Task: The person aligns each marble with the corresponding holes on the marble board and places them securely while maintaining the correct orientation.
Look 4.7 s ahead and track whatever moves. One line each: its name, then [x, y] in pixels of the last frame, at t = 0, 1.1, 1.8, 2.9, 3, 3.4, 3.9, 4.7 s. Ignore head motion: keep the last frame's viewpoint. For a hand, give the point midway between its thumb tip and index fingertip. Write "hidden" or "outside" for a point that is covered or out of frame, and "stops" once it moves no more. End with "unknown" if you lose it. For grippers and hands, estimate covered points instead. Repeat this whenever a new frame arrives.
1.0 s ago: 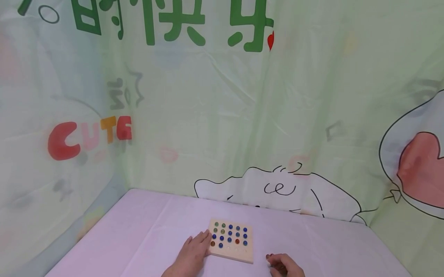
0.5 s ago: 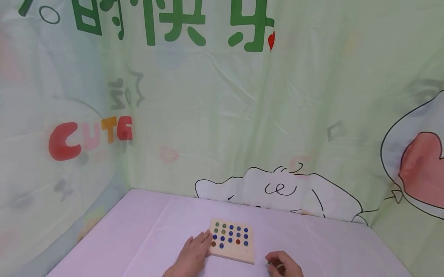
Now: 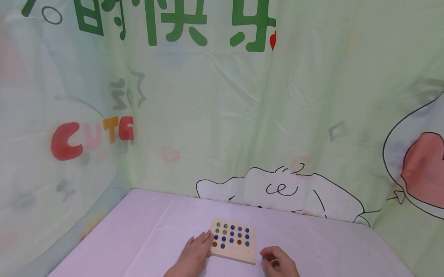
blue glass marble: [264, 258] [236, 246] [231, 246] stops
amber glass marble: hidden [275, 257] [275, 257] [275, 257] [275, 257] [275, 257] [274, 256] [244, 247]
right hand: [272, 258] [244, 244] [238, 245] [287, 251] [288, 254] [285, 257] [281, 255] [253, 246]

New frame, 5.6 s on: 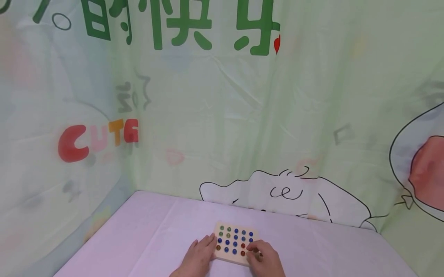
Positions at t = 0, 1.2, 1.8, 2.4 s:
brownish glass marble: hidden [268, 258] [250, 251] [251, 253]
right hand: [257, 250] [277, 260] [259, 251] [260, 251]

